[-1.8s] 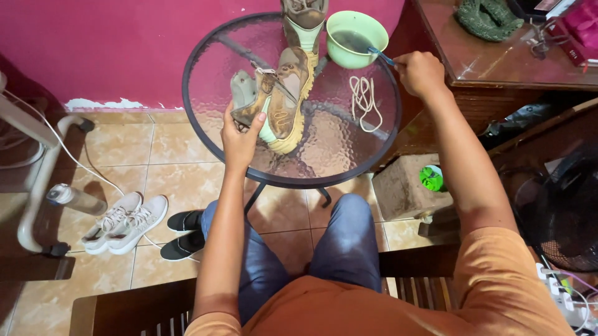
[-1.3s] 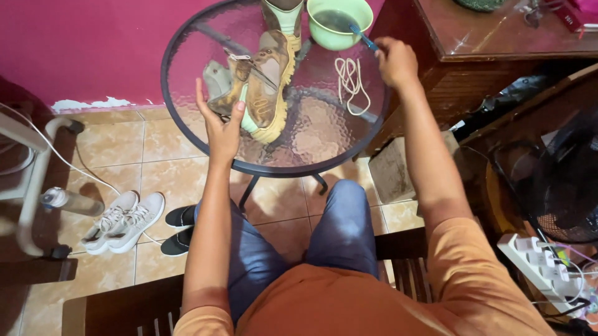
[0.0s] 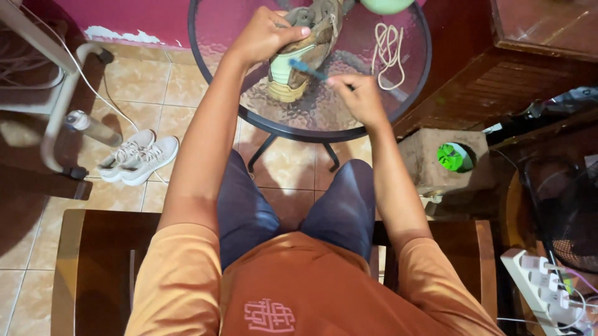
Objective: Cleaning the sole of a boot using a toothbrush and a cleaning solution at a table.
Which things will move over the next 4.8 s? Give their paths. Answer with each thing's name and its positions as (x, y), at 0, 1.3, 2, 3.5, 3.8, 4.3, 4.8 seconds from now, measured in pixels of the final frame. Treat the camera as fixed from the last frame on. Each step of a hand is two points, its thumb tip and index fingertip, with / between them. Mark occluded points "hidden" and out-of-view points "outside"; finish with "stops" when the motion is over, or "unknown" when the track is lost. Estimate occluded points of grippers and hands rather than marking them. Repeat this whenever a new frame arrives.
blue toothbrush: (316, 74) (316, 53) (348, 46) (325, 56) (312, 68) (327, 74) (362, 73)
left hand: (309, 30)/(284, 49) (316, 32)/(293, 54) (314, 30)/(282, 50) (308, 26)/(276, 42) (307, 24)/(277, 39) (310, 26)/(279, 46) (313, 54)/(294, 38)
right hand: (329, 81)/(326, 82) (331, 50)/(364, 52) (364, 44)/(386, 47) (343, 52)/(362, 55) (326, 67)/(344, 71) (342, 73)/(356, 83) (372, 86)/(375, 111)

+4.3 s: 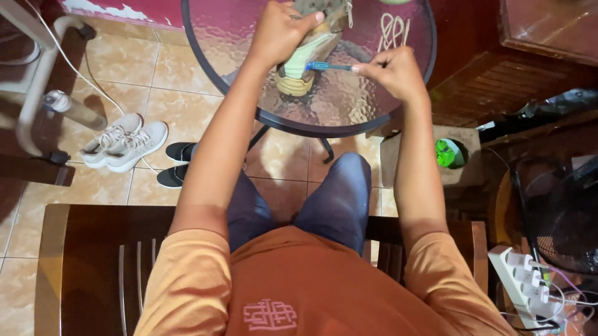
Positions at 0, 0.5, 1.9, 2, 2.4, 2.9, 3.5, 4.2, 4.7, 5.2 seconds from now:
unlaced brown and mint boot: (310, 47) (314, 31) (306, 21) (313, 33) (315, 47) (321, 48) (314, 34) (310, 20) (322, 22) outside
blue toothbrush: (336, 67) (373, 68) (327, 86) (323, 72) (316, 70) (340, 92) (342, 80) (345, 82) (341, 59) (338, 35)
left hand: (322, 15)/(287, 34) (324, 46)/(304, 27) (303, 54)/(306, 40) (312, 63)/(315, 50) (315, 80)/(320, 64) (333, 95)/(336, 82) (335, 82)/(313, 41) (315, 70)/(296, 28) (321, 59)/(312, 28) (302, 16)/outside
right hand: (352, 67)/(365, 78) (383, 83)/(384, 110) (336, 123)/(335, 105) (333, 109)/(330, 89) (333, 105)/(325, 86) (355, 124)/(350, 103) (354, 119)/(351, 104) (356, 126)/(354, 107) (353, 102)/(351, 83) (354, 88)/(351, 65)

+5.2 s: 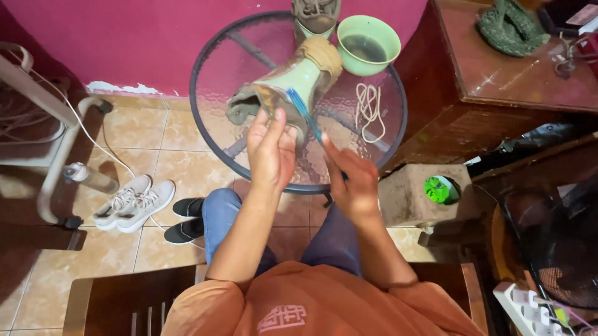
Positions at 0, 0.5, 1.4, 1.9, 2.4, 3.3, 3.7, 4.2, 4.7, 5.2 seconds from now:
unlaced brown and mint boot: (290, 89) (273, 77) (270, 84) (275, 84) (247, 79) (245, 79) (248, 82) (253, 76) (266, 75) (264, 81)
blue toothbrush: (310, 121) (306, 132) (285, 115) (292, 109) (272, 131) (278, 136) (275, 133) (277, 109) (289, 103) (291, 115)
left hand: (281, 109)/(275, 89) (255, 104)/(252, 90) (249, 105)/(254, 95) (263, 108)/(259, 97) (226, 97)/(223, 86) (223, 100)/(217, 87) (227, 105)/(221, 93) (235, 102)/(231, 90) (249, 100)/(244, 86) (253, 112)/(250, 102)
right hand: (328, 158)/(323, 143) (323, 164)/(317, 149) (304, 148)/(298, 133) (309, 143)/(304, 128) (292, 160)/(284, 146) (293, 164)/(287, 150) (288, 158)/(283, 144) (294, 141)/(289, 126) (301, 138)/(298, 122) (305, 156)/(301, 139)

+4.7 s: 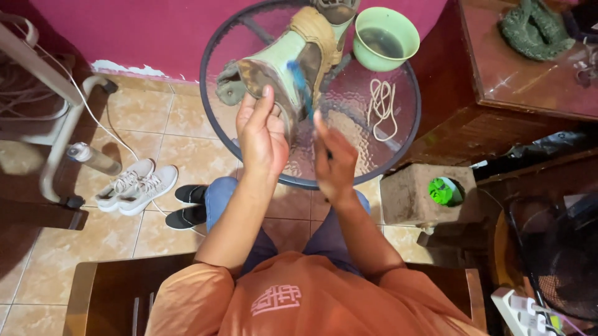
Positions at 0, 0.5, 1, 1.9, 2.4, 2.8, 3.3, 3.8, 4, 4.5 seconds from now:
unlaced brown and mint boot: (285, 67) (282, 73) (290, 82) (329, 110) (316, 102) (311, 99) (316, 104) (320, 113) (302, 107) (314, 117)
blue toothbrush: (307, 98) (308, 110) (315, 130) (357, 124) (358, 128) (350, 130) (346, 130) (329, 123) (354, 145) (358, 129)
left hand: (266, 92)/(261, 77) (268, 105)/(266, 94) (264, 94)/(282, 83) (307, 131)/(328, 125) (292, 135)/(316, 113) (295, 132)/(312, 101) (314, 149)/(320, 121) (307, 158)/(323, 123) (282, 148)/(298, 113) (292, 149)/(310, 133)
right hand: (317, 135)/(316, 118) (320, 153)/(317, 136) (325, 164)/(322, 148) (367, 158)/(366, 142) (373, 168)/(371, 151) (365, 166)/(362, 150) (364, 163)/(359, 147) (354, 157)/(347, 142) (379, 175)/(370, 156) (372, 162)/(369, 145)

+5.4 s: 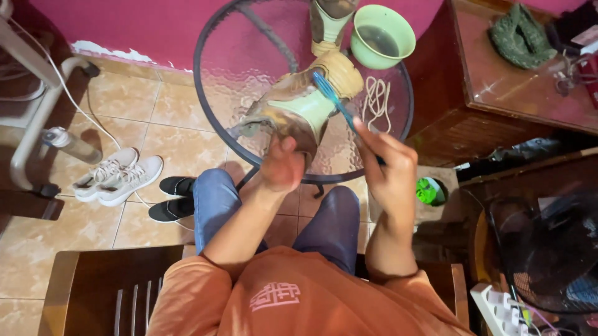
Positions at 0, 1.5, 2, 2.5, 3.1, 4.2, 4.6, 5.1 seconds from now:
unlaced brown and mint boot: (301, 101) (322, 108) (320, 103) (322, 107) (316, 111) (309, 108) (314, 106) (283, 98)
blue toothbrush: (340, 106) (355, 96) (373, 107) (369, 113) (349, 118) (345, 103) (356, 109) (345, 112)
left hand: (295, 130)/(294, 132) (345, 153)/(341, 135) (346, 148)/(335, 144) (352, 160)/(337, 159) (339, 161)/(334, 146) (323, 155)/(317, 141) (319, 146)/(317, 133) (247, 134)/(262, 104)
right hand: (359, 143)/(354, 125) (387, 134)/(374, 122) (410, 147)/(390, 133) (407, 154)/(387, 136) (379, 152)/(367, 139) (379, 139)/(363, 124) (383, 145)/(369, 130) (366, 146)/(359, 133)

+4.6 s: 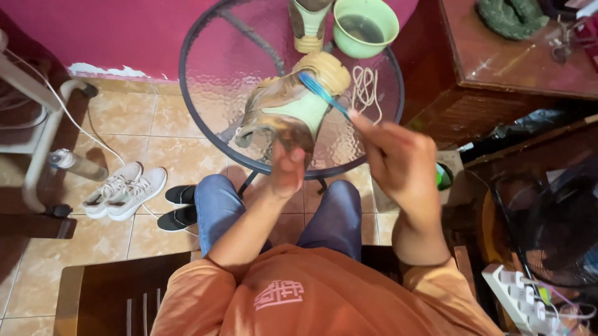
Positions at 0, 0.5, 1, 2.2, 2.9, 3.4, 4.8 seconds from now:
unlaced brown and mint boot: (294, 103) (263, 98) (267, 103) (261, 91) (251, 76) (251, 75) (270, 74)
blue toothbrush: (333, 102) (325, 106) (312, 90) (298, 97) (290, 136) (288, 124) (339, 149)
left hand: (304, 142)/(301, 129) (232, 137)/(244, 107) (238, 139)/(254, 119) (199, 132)/(236, 96) (175, 117)/(221, 79) (173, 108)/(222, 77) (271, 106)/(258, 97)
right hand: (364, 135)/(348, 121) (349, 137)/(340, 125) (323, 117)/(321, 103) (311, 127)/(309, 115) (303, 160)/(300, 147) (303, 148)/(298, 136) (343, 173)/(347, 159)

